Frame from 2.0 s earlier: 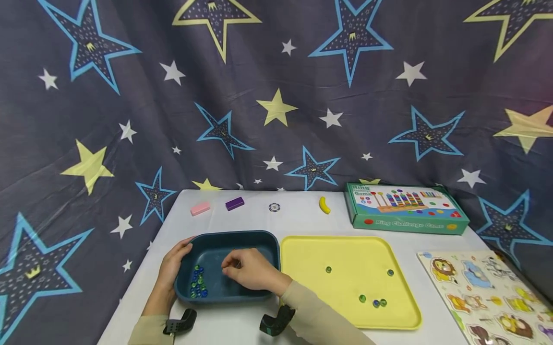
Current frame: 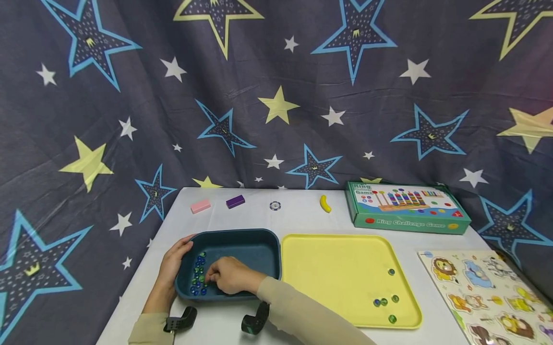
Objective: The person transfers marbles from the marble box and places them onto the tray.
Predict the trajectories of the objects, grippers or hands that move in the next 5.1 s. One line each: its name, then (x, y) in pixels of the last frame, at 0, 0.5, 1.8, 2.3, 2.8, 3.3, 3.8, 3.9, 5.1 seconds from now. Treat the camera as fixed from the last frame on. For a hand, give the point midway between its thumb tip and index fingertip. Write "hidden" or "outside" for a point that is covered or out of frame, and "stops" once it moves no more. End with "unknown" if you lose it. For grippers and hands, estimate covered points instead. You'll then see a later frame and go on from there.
blue glass marble: (206, 280) (232, 263) (308, 246) (307, 246) (324, 259) (350, 278) (394, 310) stops
right hand: (216, 281) (239, 264) (314, 247) (314, 249) (315, 244) (289, 240) (236, 270) (230, 276) (204, 294)

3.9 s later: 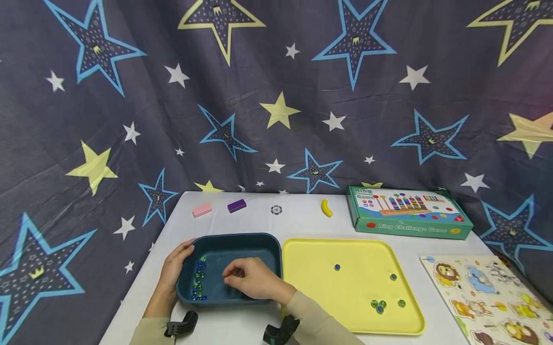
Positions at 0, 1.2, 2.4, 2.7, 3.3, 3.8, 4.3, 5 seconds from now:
blue glass marble: hidden (198, 294) (214, 287) (231, 274) (274, 248) (299, 240) (306, 248) (305, 251)
right hand: (231, 280) (206, 298) (220, 289) (238, 275) (279, 252) (304, 243) (313, 251) (311, 253)

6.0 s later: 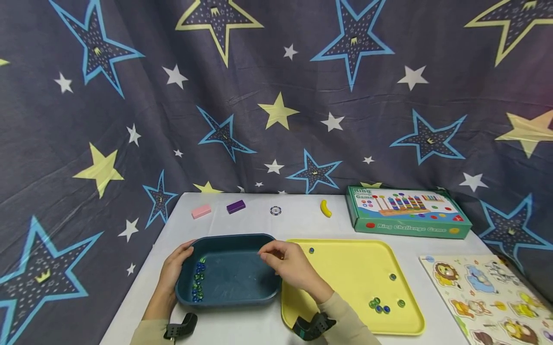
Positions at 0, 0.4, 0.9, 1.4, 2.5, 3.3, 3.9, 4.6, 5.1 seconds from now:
blue glass marble: hidden hidden hidden hidden (208, 294) (259, 265) (299, 251) (303, 253) (303, 254)
right hand: (268, 256) (233, 271) (216, 284) (210, 298) (214, 298) (261, 268) (304, 252) (309, 256) (310, 256)

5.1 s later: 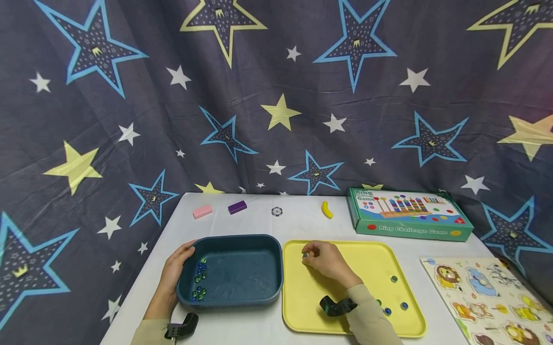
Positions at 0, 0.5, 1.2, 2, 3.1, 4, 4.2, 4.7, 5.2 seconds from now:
blue glass marble: (305, 255) (330, 271) (383, 306) stops
blue glass marble: hidden hidden hidden hidden (208, 296) (280, 252) (295, 248) (311, 254) (309, 260)
right hand: (312, 257) (292, 250) (229, 280) (210, 302) (213, 300) (282, 254) (297, 253) (317, 256) (315, 260)

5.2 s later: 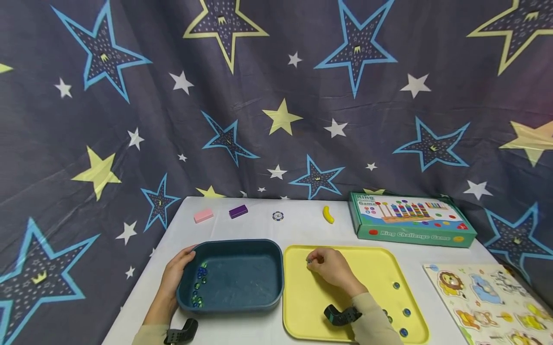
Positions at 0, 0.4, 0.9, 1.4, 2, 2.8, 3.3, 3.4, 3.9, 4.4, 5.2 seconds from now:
blue glass marble: (308, 264) (311, 263) (380, 307) stops
green glass marble: hidden hidden hidden hidden (202, 308) (203, 304) (233, 275) (240, 269) (285, 251) (308, 254) (306, 263)
right hand: (316, 264) (318, 261) (270, 262) (223, 292) (209, 309) (212, 306) (235, 277) (241, 270) (289, 251) (313, 255) (312, 264)

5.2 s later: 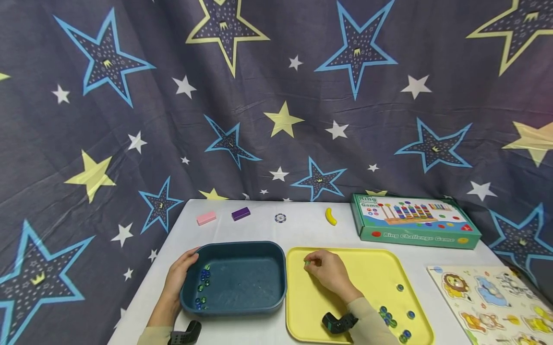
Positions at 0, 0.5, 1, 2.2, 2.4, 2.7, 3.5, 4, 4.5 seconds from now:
green glass marble: (307, 264) (338, 275) (400, 298) stops
green glass marble: hidden hidden hidden hidden hidden (201, 306) (207, 300) (247, 270) (291, 251)
right hand: (314, 266) (304, 257) (258, 270) (213, 307) (213, 310) (211, 311) (216, 302) (254, 273) (298, 253)

